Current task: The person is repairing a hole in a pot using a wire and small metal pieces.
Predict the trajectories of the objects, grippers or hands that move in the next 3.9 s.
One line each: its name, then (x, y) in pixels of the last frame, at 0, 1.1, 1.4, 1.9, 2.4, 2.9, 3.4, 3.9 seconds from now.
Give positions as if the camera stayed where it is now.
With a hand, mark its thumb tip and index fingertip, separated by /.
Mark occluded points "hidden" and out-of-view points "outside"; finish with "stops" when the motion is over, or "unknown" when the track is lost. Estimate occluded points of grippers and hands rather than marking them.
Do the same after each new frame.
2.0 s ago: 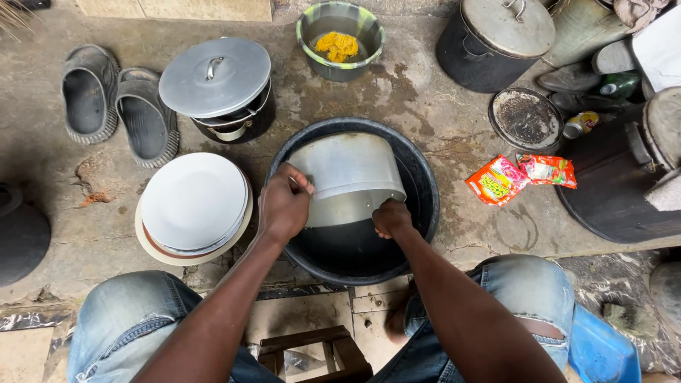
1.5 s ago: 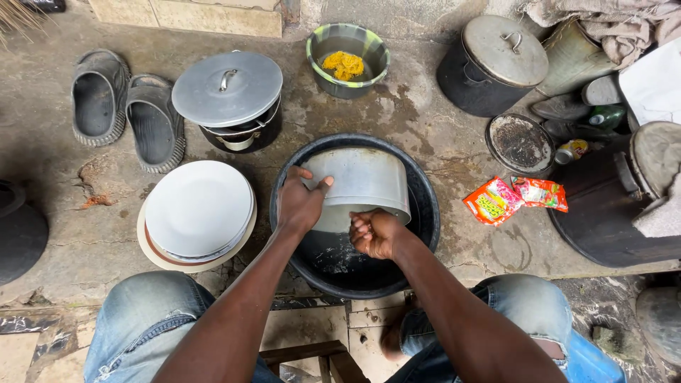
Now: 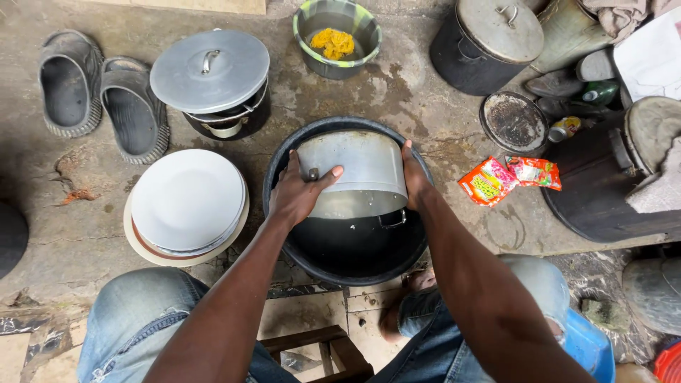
aluminium pot with two handles: (352, 173) (354, 168) (356, 171) (354, 169) (342, 171) (345, 171) (336, 173) (343, 175)
left hand: (342, 172)/(287, 153) (337, 165)/(285, 158) (326, 155)/(289, 158) (309, 148)/(295, 147) (311, 149)/(315, 175) (301, 159)/(304, 167) (302, 173)/(297, 170) (313, 166)/(293, 154)
right hand: (408, 140)/(378, 156) (351, 223)/(351, 227) (340, 210)/(344, 216) (327, 168)/(321, 148) (313, 158)/(368, 112) (324, 173)/(398, 130) (316, 172)/(388, 132) (343, 157)/(405, 149)

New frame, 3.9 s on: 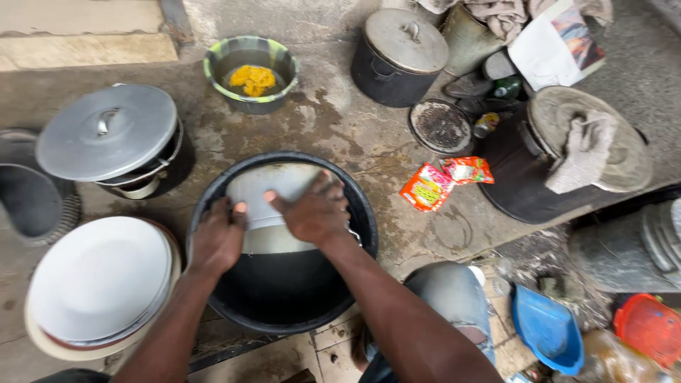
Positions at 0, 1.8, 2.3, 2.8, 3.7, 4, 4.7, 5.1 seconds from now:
aluminium pot with two handles: (279, 206) (268, 219) (255, 235) hidden hidden hidden hidden hidden
left hand: (240, 207)/(219, 198) (270, 224)/(261, 195) unknown
right hand: (267, 193)/(331, 172) (274, 210)/(283, 214) unknown

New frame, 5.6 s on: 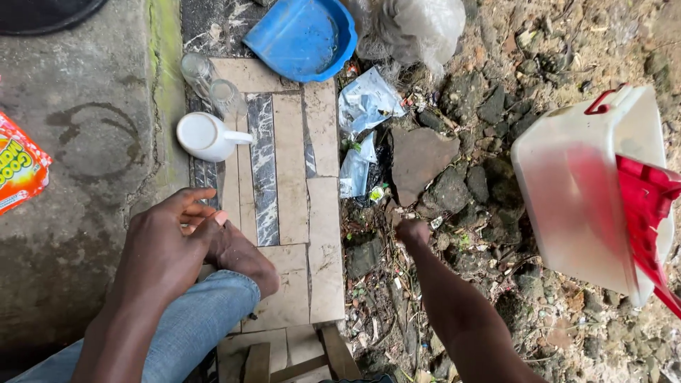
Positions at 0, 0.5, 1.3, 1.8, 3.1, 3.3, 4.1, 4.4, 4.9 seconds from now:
long bent twig: hidden hidden hidden (391, 234) (289, 210) (291, 218) (289, 219) (347, 162) (297, 95)
left hand: (222, 218)/(211, 196) (219, 210)/(215, 190) (229, 205)/(222, 186) (228, 210)/(220, 190) (274, 213)/(279, 207) (281, 222)/(284, 217) (281, 219)/(284, 210) (278, 219)/(274, 195) (260, 199)/(258, 182)
right hand: (397, 234)/(398, 235) (364, 254)/(359, 260) (369, 270)/(373, 276) (386, 212)/(383, 215) (304, 217)/(298, 215) (306, 222)/(299, 219) (300, 221)/(294, 218) (374, 157)/(366, 151) (406, 247)/(404, 251)

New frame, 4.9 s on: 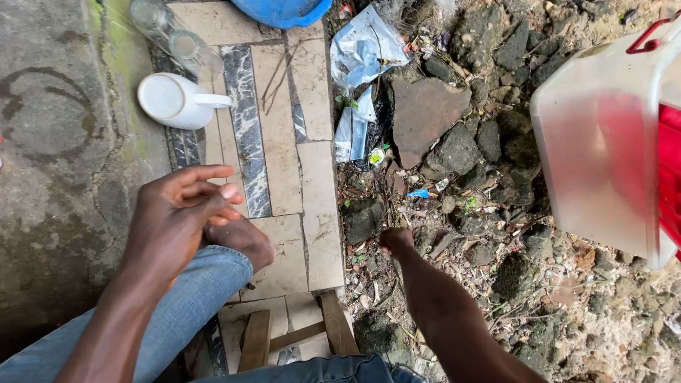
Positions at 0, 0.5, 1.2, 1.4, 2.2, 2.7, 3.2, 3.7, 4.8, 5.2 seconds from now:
short thin wire-like stick: hidden hidden (214, 192) outside hidden hidden hidden hidden hidden hidden
left hand: (232, 195)/(231, 172) (218, 191)/(218, 174) (44, 295)/(43, 251) unknown
right hand: (384, 234)/(382, 238) (373, 231)/(379, 240) (218, 179)/(211, 140) outside unknown

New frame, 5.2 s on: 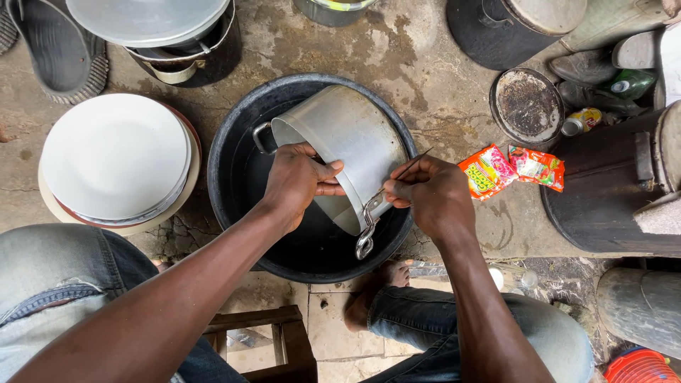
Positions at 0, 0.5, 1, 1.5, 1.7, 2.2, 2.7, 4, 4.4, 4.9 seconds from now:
aluminium pot with two handles: (340, 155) (338, 156) (343, 153) (341, 155) (343, 155) (344, 152) (342, 157) (350, 166) (352, 195) (342, 199)
short thin wire-like stick: (404, 171) (384, 178) (379, 183) (396, 178) (400, 176) (395, 177) (397, 176) (441, 167) (441, 165) (428, 157)
left hand: (336, 161)/(339, 165) (335, 161)/(337, 167) (338, 158)/(336, 166) (336, 159)/(334, 166) (338, 159)/(337, 166) (337, 158)/(337, 164) (338, 159)/(335, 164) (362, 235)/(364, 203) (362, 170)/(363, 151) (359, 159)/(359, 153)
right hand: (385, 185)/(389, 180) (376, 186)/(381, 180) (366, 193)/(368, 190) (381, 184)/(386, 180) (383, 183)/(388, 180) (386, 184)/(390, 180) (389, 180)/(392, 178) (424, 172)/(427, 171) (428, 168)/(434, 166) (411, 161)/(417, 160)

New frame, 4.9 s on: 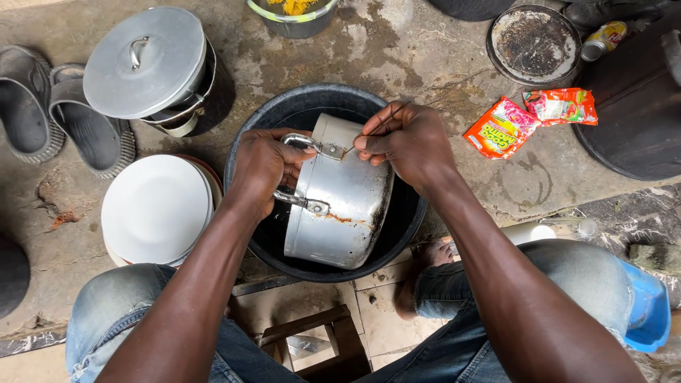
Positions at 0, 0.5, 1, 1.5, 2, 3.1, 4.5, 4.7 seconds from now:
aluminium pot with two handles: (338, 191) (337, 193) (335, 194) (336, 185) (332, 178) (326, 184) (317, 186) (316, 187)
short thin wire-like stick: (376, 128) (371, 129) (372, 127) (368, 126) (357, 133) (353, 142) (318, 150) (314, 149)
left hand: (311, 149)/(315, 144) (309, 149)/(315, 144) (308, 149)/(315, 144) (307, 144)/(308, 139) (303, 130)/(301, 135) stops
right hand: (360, 137)/(367, 134) (354, 140)/(361, 137) (354, 137)/(361, 134) (354, 134)/(363, 130) (348, 137)/(354, 133) (345, 143)/(349, 143) (323, 148)/(323, 153) (318, 152)/(318, 154)

